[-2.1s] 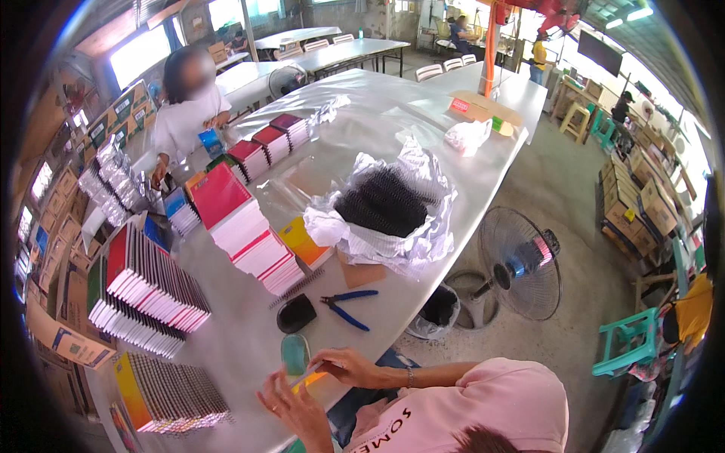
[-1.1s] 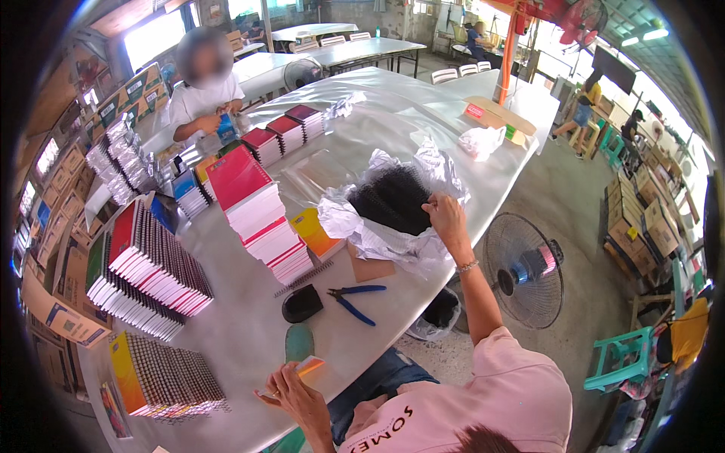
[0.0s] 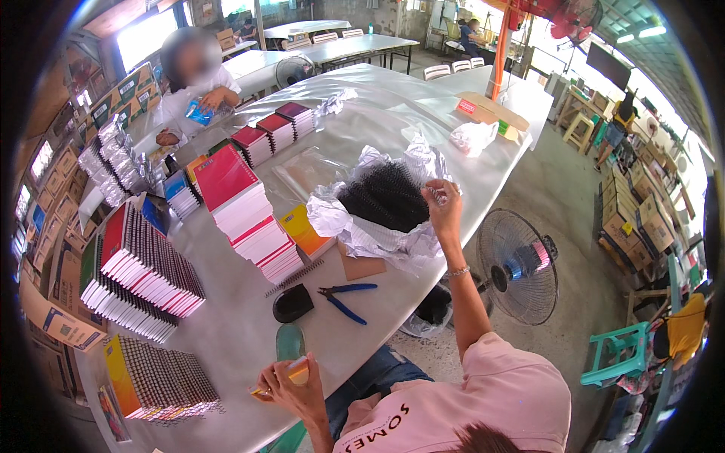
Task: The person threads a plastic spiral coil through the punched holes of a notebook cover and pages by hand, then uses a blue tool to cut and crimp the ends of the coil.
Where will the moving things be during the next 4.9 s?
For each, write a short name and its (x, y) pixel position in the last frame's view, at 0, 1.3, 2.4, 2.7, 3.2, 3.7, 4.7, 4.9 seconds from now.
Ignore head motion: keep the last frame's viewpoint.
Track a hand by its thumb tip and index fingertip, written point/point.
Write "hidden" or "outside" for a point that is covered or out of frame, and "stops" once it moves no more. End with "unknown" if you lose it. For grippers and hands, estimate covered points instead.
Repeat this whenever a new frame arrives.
black spiral coil: (436, 196) (336, 330) (313, 349) (317, 363) (334, 366) (325, 368) (328, 368) (308, 362)
teal rubber pad: (290, 342) (290, 342) (290, 342) (290, 342) (294, 343) (305, 347) (303, 365) (297, 351)
left hand: (308, 357)/(291, 367) (315, 361)/(301, 358) (310, 363)/(295, 353) (312, 369)/(262, 376) (307, 382)/(255, 382) (309, 381)/(259, 379) (309, 377)/(248, 374) (305, 378)/(242, 375)
right hand: (423, 192)/(430, 184) (323, 348)/(308, 343) (313, 354)/(308, 350) (316, 366)/(310, 360) (303, 362)/(288, 338) (314, 367)/(301, 346) (314, 376)/(296, 360) (305, 364)/(287, 343)

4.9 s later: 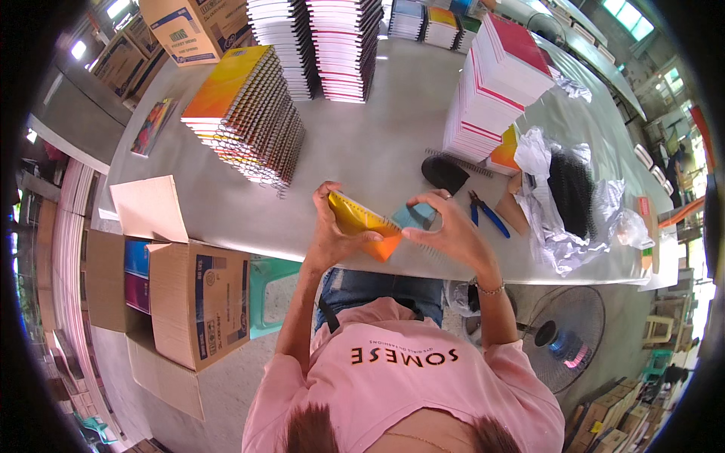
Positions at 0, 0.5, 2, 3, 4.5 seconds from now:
yellow-orange notebook: (364, 224) (360, 222) (354, 215) (358, 217) (385, 236)
black spiral coil: (406, 233) (396, 239) (399, 256) (389, 250) (401, 239)
teal rubber pad: (413, 216) (402, 222) (391, 233) (387, 225) (387, 202)
left hand: (384, 241)/(338, 187) (380, 241)/(341, 185) (377, 246)/(352, 198) (379, 247)/(362, 204) (365, 216)/(360, 177)
right hand: (407, 232)/(411, 202) (398, 238)/(398, 212) (388, 256)/(383, 219) (384, 249)/(384, 217) (400, 195)/(390, 174)

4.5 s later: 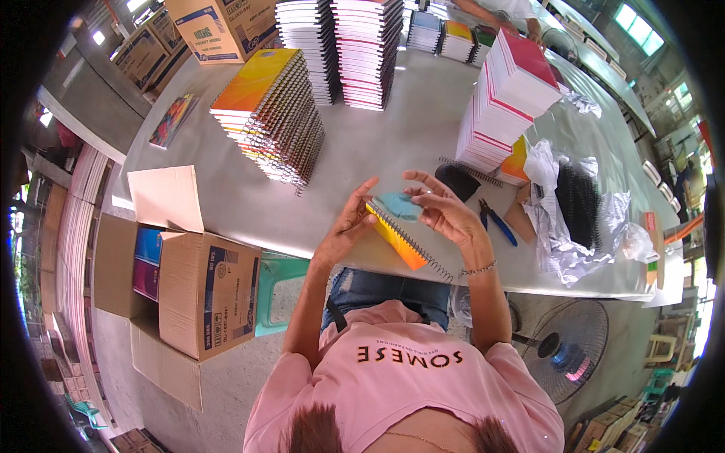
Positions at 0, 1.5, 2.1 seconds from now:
yellow-orange notebook: (395, 238) (409, 233) (387, 220)
black spiral coil: (411, 241) (414, 222) (382, 205)
teal rubber pad: (399, 205) (424, 189) (424, 189)
blue-handled cutting pliers: (493, 219) (393, 256) (419, 249)
left hand: (377, 217)/(374, 179) (374, 239)/(380, 222) (358, 226)/(353, 208)
right hand: (411, 199)/(402, 178) (386, 280)/(398, 241) (421, 268)/(423, 237)

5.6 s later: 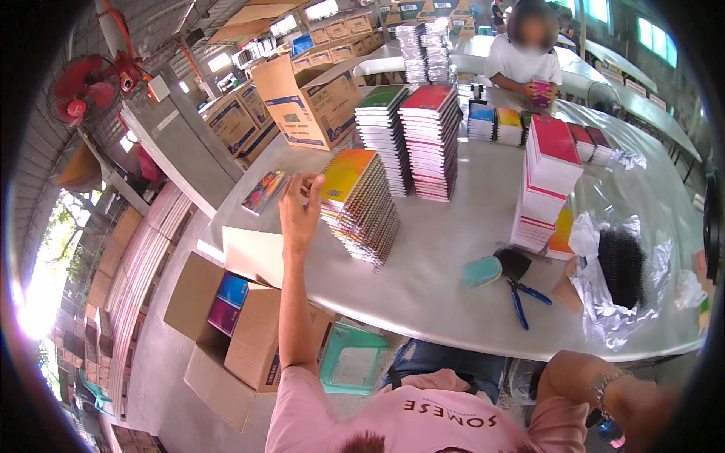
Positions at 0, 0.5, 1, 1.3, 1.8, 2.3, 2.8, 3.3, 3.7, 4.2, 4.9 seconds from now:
yellow-orange notebook: (562, 231) (562, 231) (562, 231) (563, 230) (600, 240) (482, 285) (454, 298) (446, 298) (443, 297) stops
black spiral coil: hidden hidden hidden hidden hidden hidden hidden (647, 298) (511, 294) (507, 305) (507, 305)
left hand: (321, 178)/(316, 180) (299, 187)/(299, 182) (405, 288)/(408, 284) (420, 294)/(423, 289) (558, 264)/(572, 240) (450, 288)/(450, 267) (444, 304)/(456, 298) (464, 313)/(453, 300) (476, 311)/(457, 301) (474, 310)/(459, 299) (472, 307)/(458, 295)

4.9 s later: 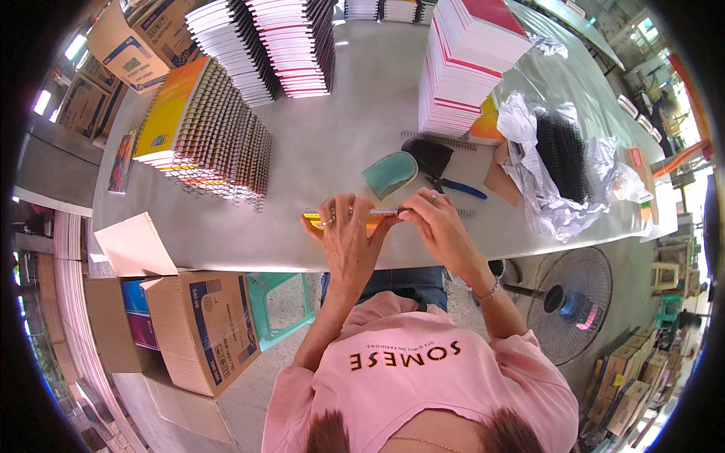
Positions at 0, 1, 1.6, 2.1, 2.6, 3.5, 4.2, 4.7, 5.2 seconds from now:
teal rubber pad: (390, 173) (390, 173) (374, 174) (389, 225) (391, 204) (369, 219) (366, 212) (363, 213) (370, 220)
yellow-orange notebook: (349, 220) (349, 220) (340, 230) (339, 225) (345, 224) (338, 223) (332, 217) (349, 226) (351, 226)
black spiral coil: (436, 212) (409, 213) (413, 252) (385, 247) (407, 244) (386, 244) (373, 239) (388, 229) (391, 239)
left hand: (389, 220)/(369, 209) (369, 223)/(334, 206) (355, 239)/(318, 208) (362, 236)/(318, 206) (361, 236)/(319, 203) (352, 236)/(319, 207) (357, 234)/(311, 188) (348, 225)/(320, 195) (345, 227)/(325, 204)
right hand: (404, 218)/(403, 205) (399, 205)/(400, 188) (376, 199)/(383, 163) (406, 249)/(385, 220) (392, 221)/(390, 191) (372, 244)/(364, 218) (366, 234)/(361, 211) (374, 219)/(362, 206) (382, 215)/(367, 210)

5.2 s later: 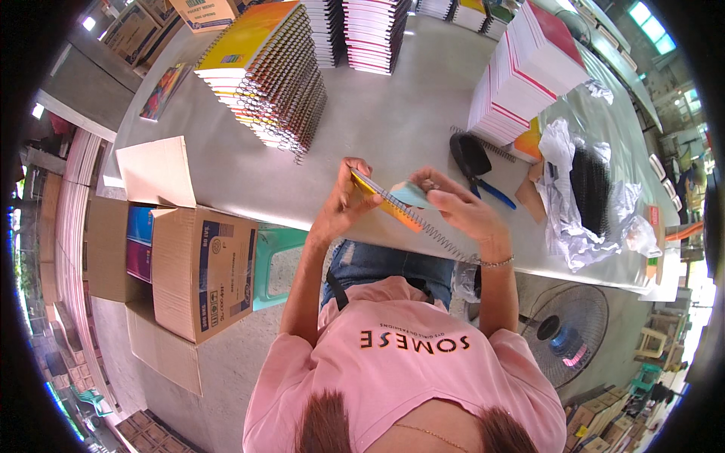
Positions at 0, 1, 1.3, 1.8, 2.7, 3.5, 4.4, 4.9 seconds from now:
teal rubber pad: (410, 196) (407, 189) (400, 189) (395, 189) (393, 174) (404, 170) stops
blue-handled cutting pliers: (485, 190) (485, 190) (485, 190) (485, 190) (485, 190) (506, 199) (414, 221) (410, 224)
yellow-orange notebook: (386, 200) (383, 203) (381, 203) (384, 205) (389, 206) (424, 195) stops
black spiral coil: (421, 222) (402, 216) (411, 221) (406, 217) (399, 207) (436, 187) stops
left hand: (379, 200)/(367, 172) (374, 200)/(364, 174) (369, 197)/(363, 168) (366, 192)/(368, 161) (371, 191)/(376, 154) (399, 192)/(393, 178) (394, 200)/(400, 185) (394, 200)/(398, 188)
right hand: (424, 193)/(408, 187) (403, 209)/(404, 187) (394, 199)/(400, 176) (392, 198)/(391, 180) (390, 186)/(388, 169) (480, 216)/(510, 197) (404, 250)/(430, 210) (403, 250)/(424, 214)

